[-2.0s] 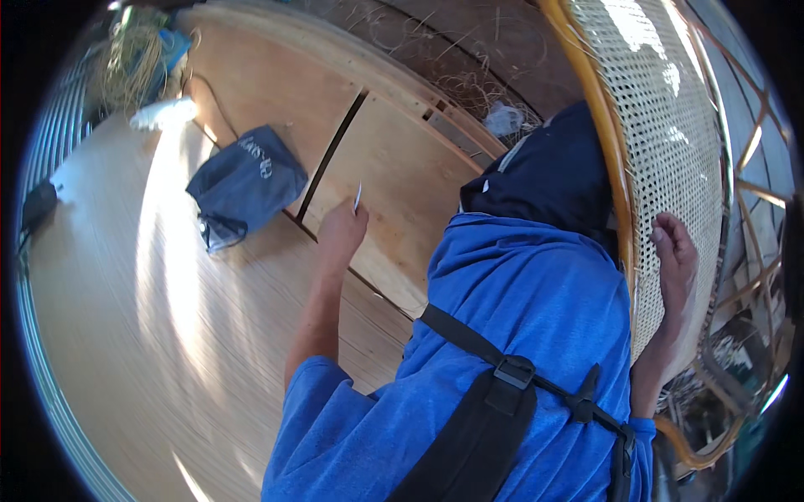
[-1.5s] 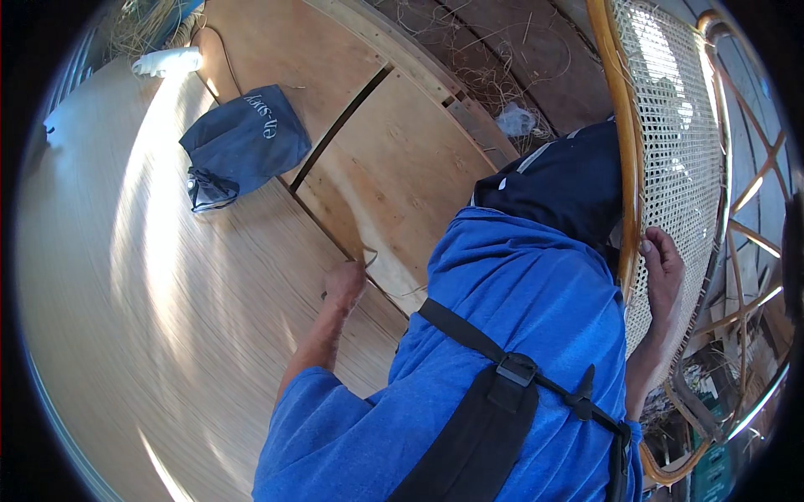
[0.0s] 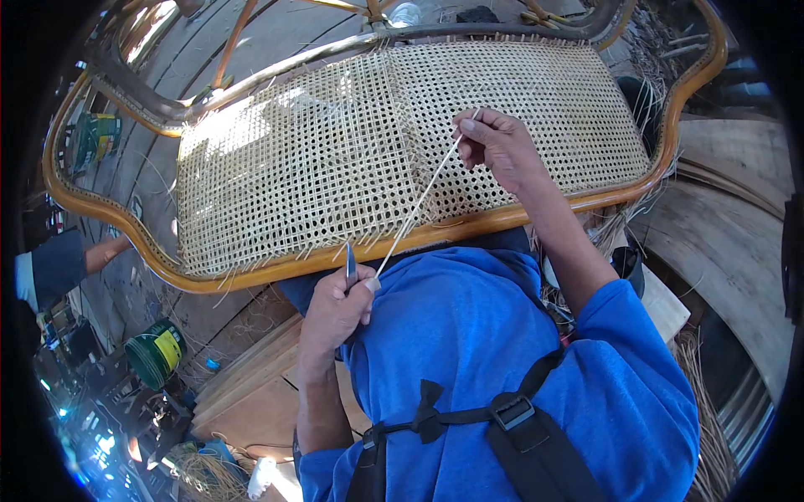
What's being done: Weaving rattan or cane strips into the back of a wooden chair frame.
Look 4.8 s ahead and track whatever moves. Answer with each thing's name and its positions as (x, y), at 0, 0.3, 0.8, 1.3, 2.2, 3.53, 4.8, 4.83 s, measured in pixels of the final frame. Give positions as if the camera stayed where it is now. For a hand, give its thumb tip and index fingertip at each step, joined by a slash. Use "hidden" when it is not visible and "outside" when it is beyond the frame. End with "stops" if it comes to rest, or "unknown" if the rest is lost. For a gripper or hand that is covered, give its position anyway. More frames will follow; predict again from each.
small knife with dark wrapped handle: (350, 284) (349, 274) (327, 253) (329, 258) (316, 270) (379, 148) hidden hidden
thin cane strip: (421, 201) (416, 200) (377, 179) (378, 190) (371, 192) (402, 135) stops
left hand: (373, 283)/(378, 286) (375, 269)/(377, 275) (336, 245)/(333, 248) (342, 248)/(337, 249) (326, 258)/(323, 268) (375, 154)/(365, 163) (377, 142)/(369, 148) (376, 142)/(369, 147)
right hand: (464, 122)/(456, 126) (466, 119)/(457, 121) (415, 126)/(416, 124) (417, 123)/(418, 121) (421, 115)/(426, 115) (420, 125)/(425, 132) (402, 130)/(408, 130) (405, 132)/(412, 133)

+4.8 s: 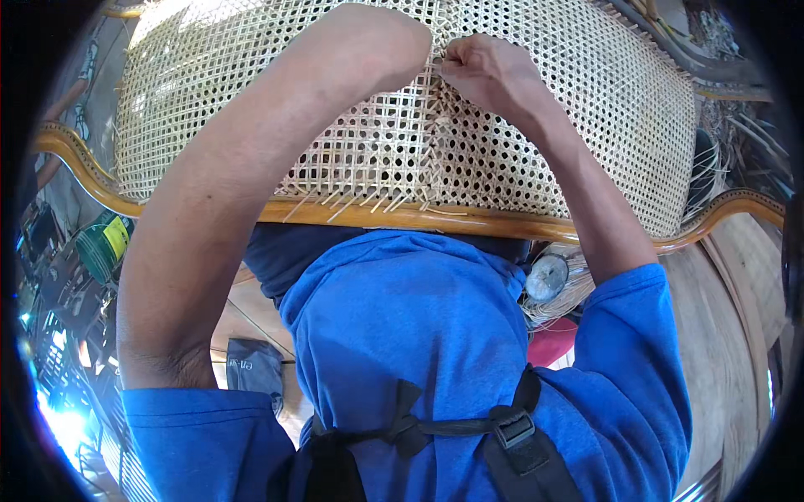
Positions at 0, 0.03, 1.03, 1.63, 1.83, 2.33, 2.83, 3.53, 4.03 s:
small knife with dark wrapped handle: hidden hidden (300, 62) (389, 79) (373, 80) (293, 58) (299, 57) (307, 55) (311, 84)
thin cane strip: (437, 61) (438, 61) hidden (404, 78) (405, 67) (436, 72) (426, 72) stops
left hand: (394, 62)/(380, 65) (393, 61)/(379, 63) (415, 69)/(382, 69) (383, 78)/(335, 89) (373, 81)/(345, 84) (381, 74)/(371, 75) (380, 81)/(371, 85) (404, 67)/(391, 65) (392, 76)/(376, 74)
right hand: (438, 57)/(444, 58) (440, 60)/(448, 62) (428, 65)/(430, 51) (412, 81)/(417, 75) (421, 70)/(422, 67) (449, 76)/(456, 80) (438, 73)/(457, 82) (433, 66)/(450, 68) (434, 72)/(434, 64)

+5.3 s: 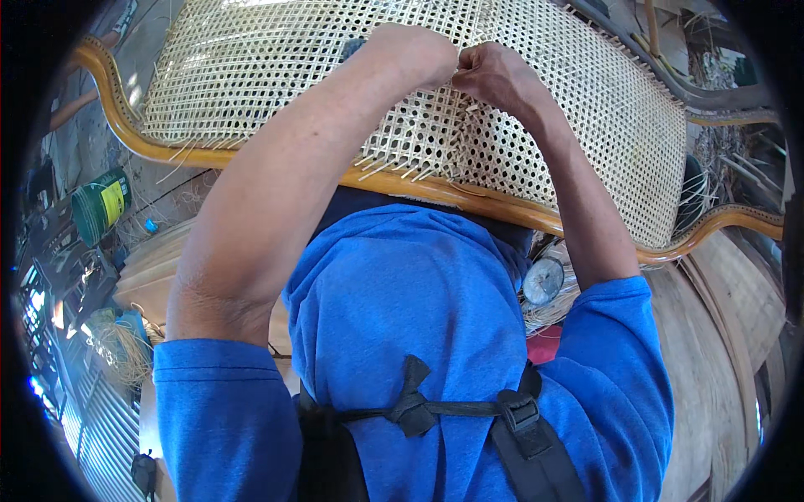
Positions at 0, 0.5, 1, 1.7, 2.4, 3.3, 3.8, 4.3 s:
small knife with dark wrapped handle: (357, 49) (293, 87) (323, 93) (344, 62) (342, 92) (369, 105) (405, 97) (391, 121)
thin cane strip: hidden (425, 74) (408, 72) hidden hidden (456, 77) (466, 87) (457, 95)
left hand: (418, 75)/(411, 76) (393, 78)/(374, 79) (377, 76)/(352, 84) (409, 77)/(408, 77) (411, 84)/(403, 86) (373, 111)/(367, 116) (399, 114)/(385, 119) (388, 129)/(372, 137)
right hand: (459, 79)/(467, 84) (450, 72)/(450, 61) (419, 74)/(425, 77) (445, 87)/(453, 89) (438, 84)/(452, 84) (494, 70)/(506, 74) (505, 64)/(520, 73) (491, 64)/(502, 62)

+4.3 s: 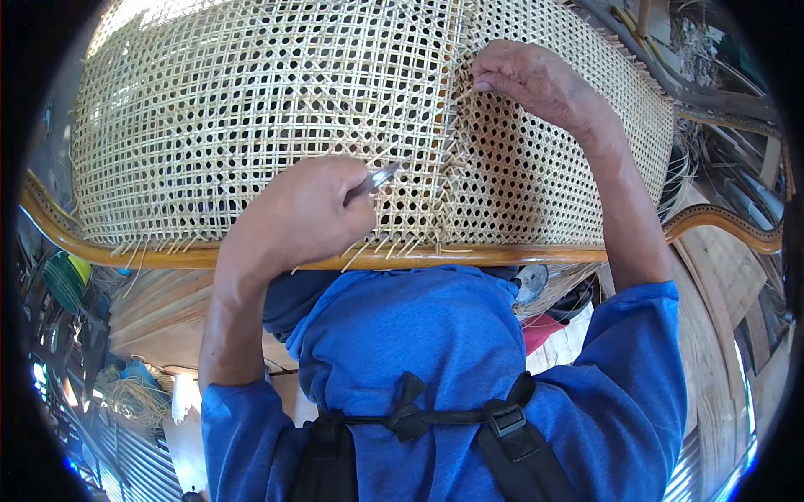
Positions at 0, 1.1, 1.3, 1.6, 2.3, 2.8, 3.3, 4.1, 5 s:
small knife with dark wrapped handle: (362, 188) (396, 124) (397, 119) (394, 122) (382, 95) (324, 156) (356, 200) (360, 179) (288, 225)
thin cane strip: (433, 125) (469, 80) (471, 83) (482, 70) (463, 75) (385, 132) (389, 158) (390, 162) (379, 164)
left hand: (361, 205)/(343, 211) (489, 77)/(457, 61) (484, 84)/(461, 80) (466, 81)/(448, 89) (432, 77)/(418, 91) (357, 159)/(305, 176) (407, 165)/(399, 176) (371, 192)/(356, 211) (308, 226)/(306, 209)
right hand: (475, 85)/(486, 78) (473, 77)/(467, 73) (481, 76)/(476, 67) (510, 67)/(498, 63) (517, 59)/(498, 52) (456, 80)/(453, 73) (460, 86)/(458, 76) (472, 91)/(481, 87) (509, 77)/(497, 83)

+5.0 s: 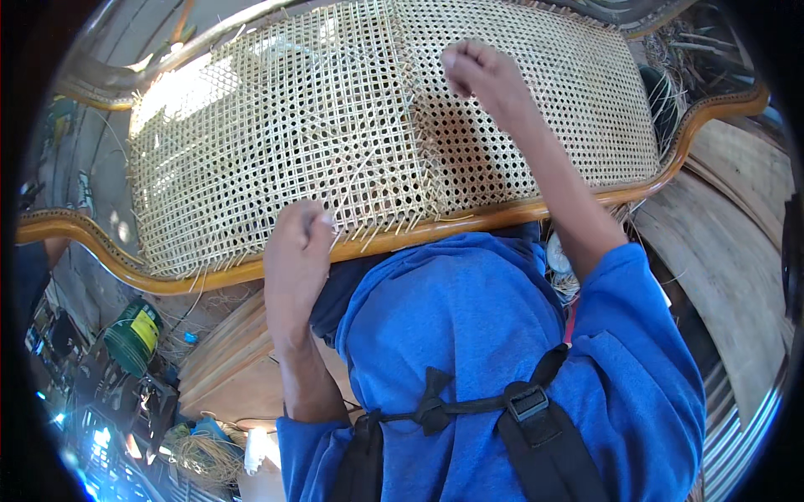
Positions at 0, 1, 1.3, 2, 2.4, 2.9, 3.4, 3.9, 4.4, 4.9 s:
small knife with dark wrapped handle: (309, 226) (408, 60) (402, 55) (432, 7) (399, 40) (314, 270) (347, 248) (330, 164) (383, 102) (385, 104)
thin cane strip: (364, 163) (342, 180) (342, 180) (342, 180) (342, 180) (334, 197) (353, 170) (376, 143) (403, 93) (408, 83)
left hand: (322, 221)/(322, 213) (326, 239)/(295, 225) (325, 241)/(296, 226) (323, 244)/(297, 228) (324, 248)/(297, 231) (310, 260)/(325, 240) (309, 224)/(344, 221) (356, 155)/(349, 156) (397, 113)/(389, 110) (390, 106)/(389, 105)
right hand: (432, 66)/(432, 76) (395, 59)/(406, 49) (391, 57)/(411, 49) (405, 27)/(415, 22) (392, 54)/(407, 47) (348, 289)/(347, 265) (487, 234)/(480, 221) (414, 147)/(407, 136) (409, 78)/(401, 79) (414, 63)/(414, 70)

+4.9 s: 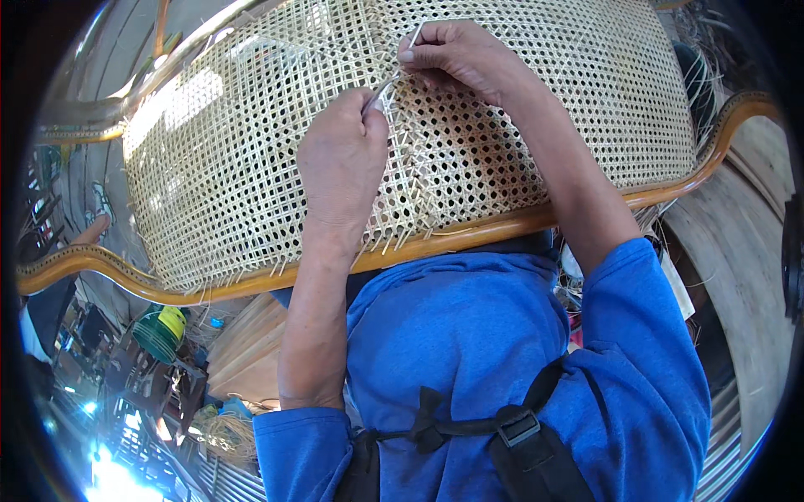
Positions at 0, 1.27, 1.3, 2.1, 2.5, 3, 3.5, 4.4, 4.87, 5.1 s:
small knife with dark wrapped handle: (368, 107) (375, 116) (376, 118) (410, 131) (415, 130) (413, 125) (417, 124) (362, 142) (394, 102) (411, 116)
thin cane strip: (397, 75) (396, 86) (396, 88) (395, 94) (399, 87) stops
left hand: (373, 109)/(374, 106) (379, 122)/(380, 104) (380, 124)/(384, 105) (396, 142)/(397, 109) (397, 144)/(396, 109) (398, 134)/(389, 98) (397, 136)/(392, 103) (384, 110)/(389, 117) (389, 117)/(385, 102) (396, 124)/(390, 105)
right hand: (399, 53)/(401, 61) (406, 50)/(412, 57) (404, 54)/(409, 58) (392, 63)/(391, 60) (397, 63)/(395, 58) (388, 62)/(391, 56) (393, 61)/(396, 55) (402, 60)/(405, 65) (388, 63)/(398, 62) (388, 67)/(393, 60)

